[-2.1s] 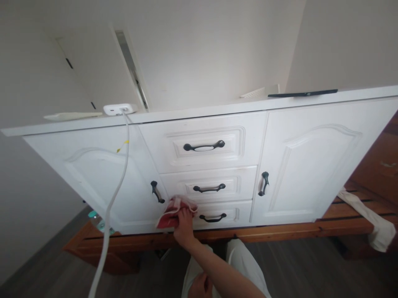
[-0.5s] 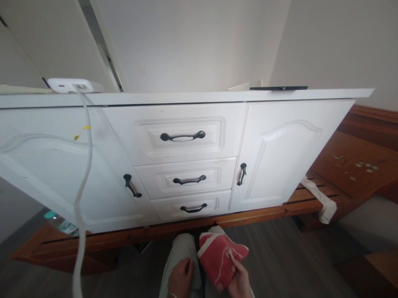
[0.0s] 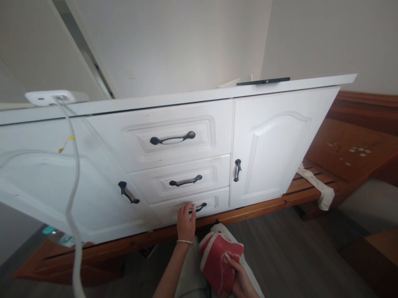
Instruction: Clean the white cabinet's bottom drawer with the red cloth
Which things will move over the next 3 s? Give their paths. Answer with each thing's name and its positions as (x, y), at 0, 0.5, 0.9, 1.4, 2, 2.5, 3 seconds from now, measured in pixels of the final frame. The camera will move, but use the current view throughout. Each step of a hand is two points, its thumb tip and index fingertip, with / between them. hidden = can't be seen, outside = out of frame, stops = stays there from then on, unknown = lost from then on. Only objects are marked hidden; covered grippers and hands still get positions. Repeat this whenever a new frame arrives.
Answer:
white drawer with black handle: (193, 207) (193, 207) (192, 206) (193, 213) (193, 227) stops
left hand: (194, 209)/(194, 206) (198, 213)/(198, 210) (197, 213)/(198, 210) (196, 221)/(198, 218) (197, 241)/(199, 235) stops

